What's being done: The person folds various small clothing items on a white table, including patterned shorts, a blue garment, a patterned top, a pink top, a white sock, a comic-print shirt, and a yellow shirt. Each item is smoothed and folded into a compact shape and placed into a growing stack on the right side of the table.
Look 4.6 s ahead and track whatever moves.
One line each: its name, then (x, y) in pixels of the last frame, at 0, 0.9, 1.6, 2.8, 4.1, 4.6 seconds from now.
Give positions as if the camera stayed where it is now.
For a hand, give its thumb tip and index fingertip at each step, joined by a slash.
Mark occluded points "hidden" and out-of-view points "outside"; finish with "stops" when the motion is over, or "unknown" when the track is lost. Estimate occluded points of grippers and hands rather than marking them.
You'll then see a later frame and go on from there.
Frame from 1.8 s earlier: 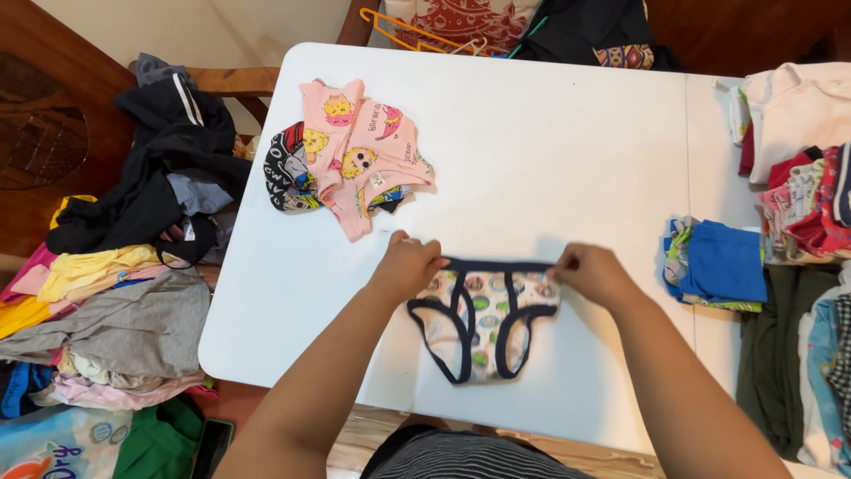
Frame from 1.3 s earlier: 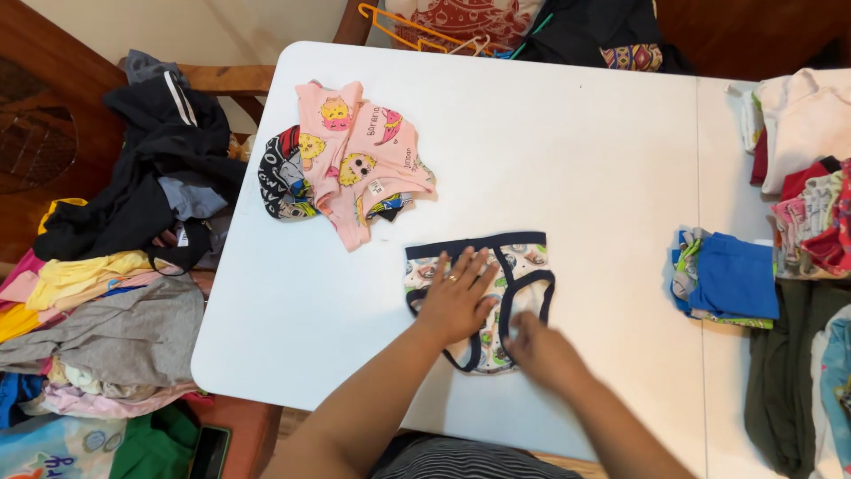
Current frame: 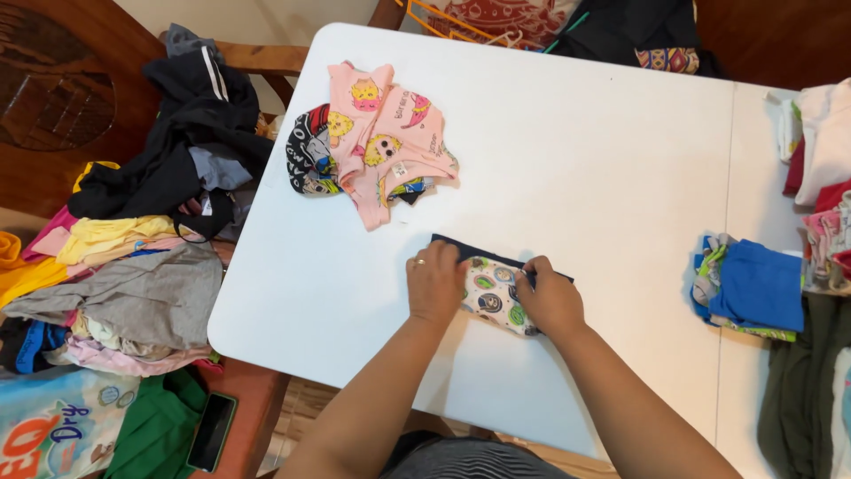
white patterned briefs with navy trim: (495, 287) (490, 277) (482, 302) (467, 263) (523, 284) (744, 292)
left hand: (469, 265)/(454, 252) (500, 314)/(480, 247) (472, 351)/(490, 333) (442, 264)/(444, 245) (511, 257)/(511, 256) (738, 279)/(757, 235)
right hand: (515, 276)/(528, 273) (507, 309)/(507, 273) (531, 331)/(505, 308) (482, 236)/(493, 232) (556, 283)/(559, 273) (803, 307)/(807, 272)

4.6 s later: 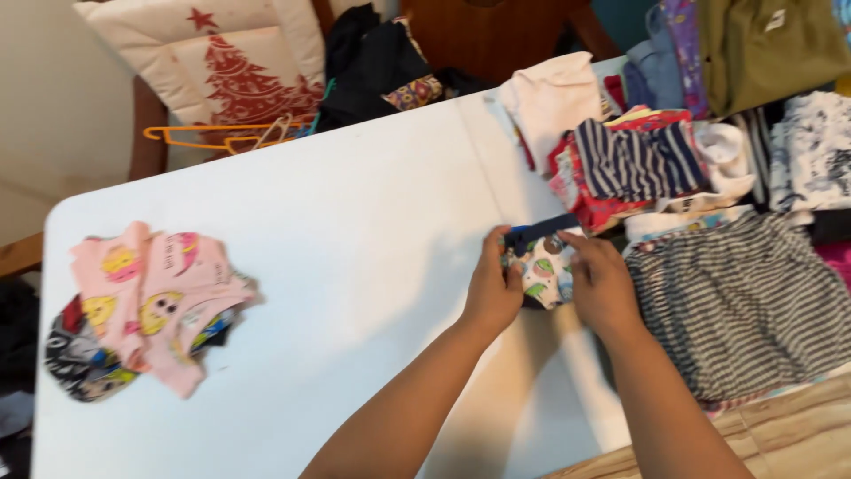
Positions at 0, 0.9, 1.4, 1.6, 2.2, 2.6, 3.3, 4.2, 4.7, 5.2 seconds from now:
white patterned briefs with navy trim: (544, 263) (535, 245) (553, 240) stops
pink cartoon-print top: (157, 299) (157, 299) (157, 299) (157, 299) (158, 282) (130, 364) (312, 284) (352, 345) (347, 339) (335, 335)
left hand: (519, 267)/(512, 227) (531, 289)/(515, 246) (333, 338)/(294, 313) (254, 360)/(219, 344) (141, 305)/(130, 290) (111, 316)/(111, 281) (209, 400)/(206, 401) (255, 435)/(256, 422) (245, 377)/(251, 362) (312, 337)/(309, 330)
right hand: (575, 262)/(561, 235) (541, 274)/(544, 233) (356, 335)/(341, 301) (286, 329)/(272, 296) (206, 337)/(191, 298) (186, 284)/(185, 275) (448, 304)/(438, 301) (481, 321)/(476, 323) (426, 286)/(411, 274) (339, 354)/(323, 332)

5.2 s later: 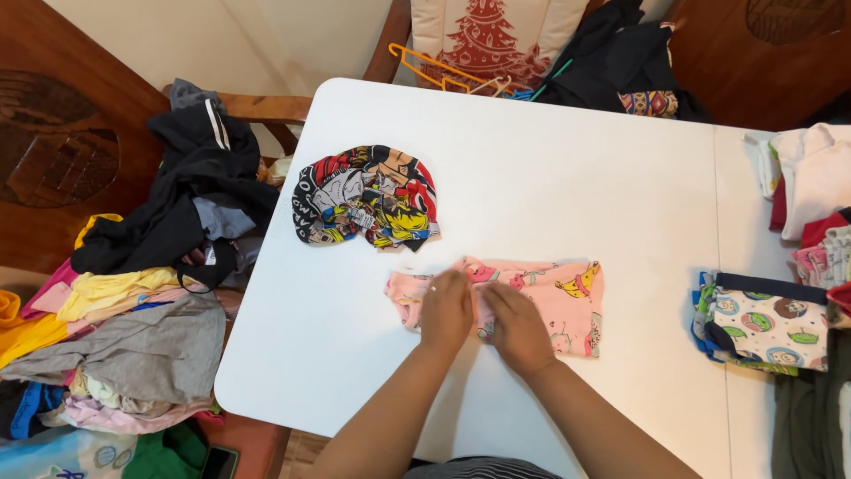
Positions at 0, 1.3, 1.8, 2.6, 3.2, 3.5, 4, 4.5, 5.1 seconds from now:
pink cartoon-print top: (503, 301) (500, 300) (509, 307) (514, 320) (510, 302) (506, 309) (510, 322) (597, 325) outside
left hand: (476, 291)/(475, 283) (462, 306)/(465, 271) (427, 329)/(408, 318) (485, 341)/(482, 335) (493, 338)/(496, 309) (492, 342)/(486, 305) (482, 337)/(464, 328) (560, 328)/(582, 309) outside
right hand: (493, 319)/(487, 292) (558, 297)/(580, 262) (450, 378)/(459, 327) (541, 341)/(558, 306) (504, 334)/(504, 302) (508, 326)/(511, 292) (531, 346)/(557, 339) (640, 356)/(639, 317) outside

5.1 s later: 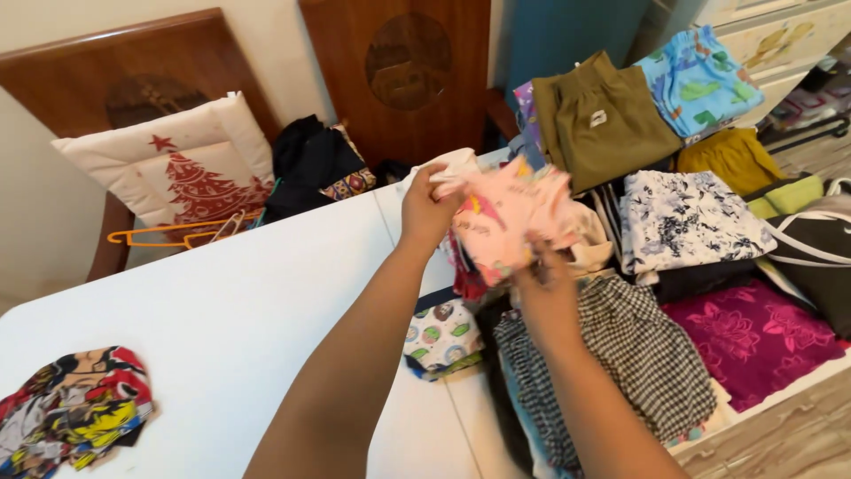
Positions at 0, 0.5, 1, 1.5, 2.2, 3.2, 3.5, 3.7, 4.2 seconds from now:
pink cartoon-print top: (509, 218) (492, 225) (507, 222) (492, 230) stops
white sock with black lettering: (586, 232) (586, 232) (574, 218) (559, 230) (468, 278) (196, 475) stops
white sock with black lettering: (593, 253) (593, 253) (580, 246) (579, 218) (535, 232) outside outside outside outside
left hand: (466, 192)/(448, 167) (494, 252)/(477, 208) (498, 239)/(483, 210) (565, 252)/(554, 235) (451, 268)/(457, 268) outside outside outside outside/(238, 473)
right hand: (521, 261)/(531, 234) (500, 236)/(502, 206) (579, 228)/(557, 197) (589, 222)/(584, 206) (542, 228)/(545, 219) outside/(295, 469) (303, 464)/(294, 462) (297, 466)/(293, 460) outside/(265, 474)

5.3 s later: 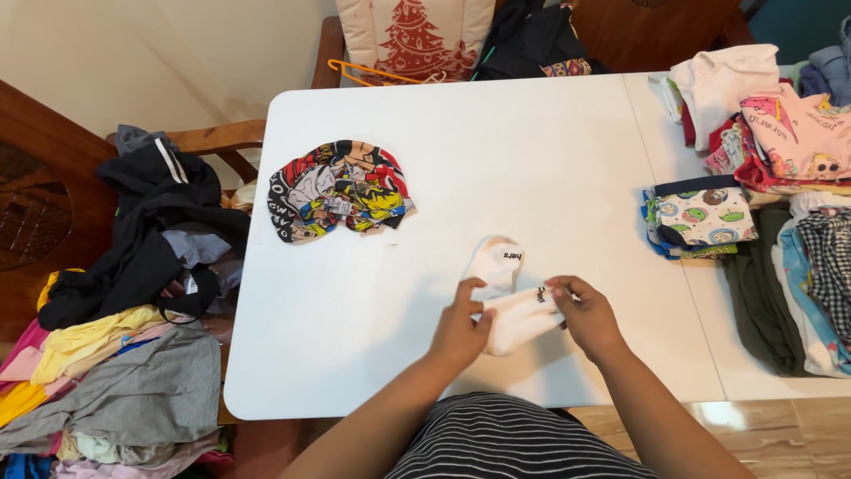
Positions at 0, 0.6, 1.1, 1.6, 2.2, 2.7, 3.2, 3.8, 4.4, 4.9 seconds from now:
white sock with black lettering: (495, 263) (486, 272) (502, 275) (522, 322) (529, 320) (546, 294) (574, 297) (590, 307) (657, 307) (714, 169)
white sock with black lettering: (521, 318) (516, 337) (516, 337) (523, 342) (525, 337) (545, 303) (568, 308) (582, 317) (644, 318) (706, 178)
left hand: (493, 310)/(481, 282) (469, 298)/(452, 293) (477, 287)/(475, 277) (489, 370)/(499, 360) (502, 323)/(493, 323) (536, 303)/(517, 302) (544, 302)/(543, 302) (545, 286)/(558, 289) (610, 288)/(620, 292) (668, 173)/(656, 172)
right hand: (552, 291)/(547, 283) (496, 263)/(509, 238) (534, 261)/(526, 240) (562, 323)/(553, 316) (545, 308)/(548, 305) (538, 308)/(545, 290) (555, 315)/(559, 290) (588, 296)/(568, 292) (645, 292)/(611, 294) (708, 238)/(710, 230)

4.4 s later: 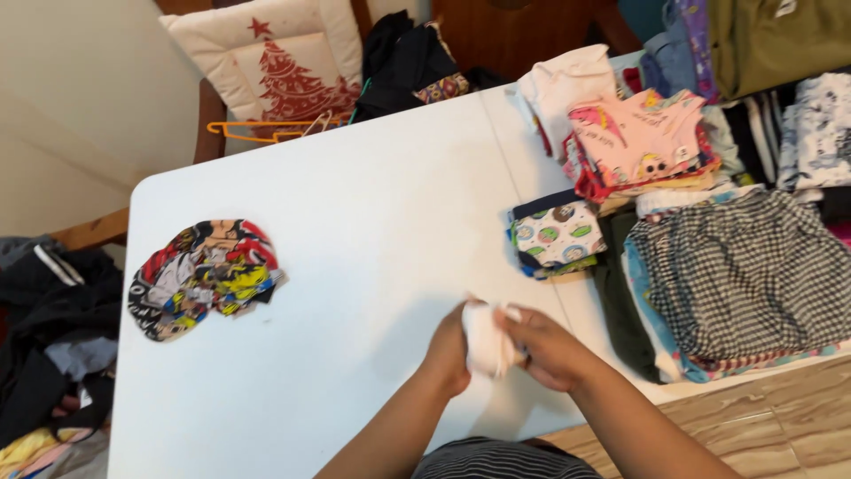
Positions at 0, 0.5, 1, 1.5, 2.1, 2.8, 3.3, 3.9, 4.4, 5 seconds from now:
white sock with black lettering: (487, 338) (542, 176) (531, 176) stops
white sock with black lettering: (491, 345) (545, 182) (535, 179) (540, 172) stops
comic-print shirt: (202, 275) (202, 275) (202, 275) (202, 275) (286, 302) (381, 242) (317, 319) (312, 309) (335, 316) (316, 236)
left hand: (480, 309)/(490, 311) (523, 178)/(516, 177) (524, 191)/(505, 184) (362, 255)/(349, 236) (282, 304)/(235, 282) (295, 282)/(302, 269) (112, 334)/(112, 333) (276, 396)/(244, 376) (78, 333)/(78, 338) (323, 338)/(323, 303)
right hand: (502, 311)/(479, 316) (566, 236)/(570, 226) (551, 212)/(548, 198) (409, 266)/(402, 249) (294, 264)/(301, 262) (379, 210)/(390, 163) (488, 170)/(480, 155) (406, 293)/(415, 269) (479, 175)/(470, 163) (394, 299)/(378, 278)

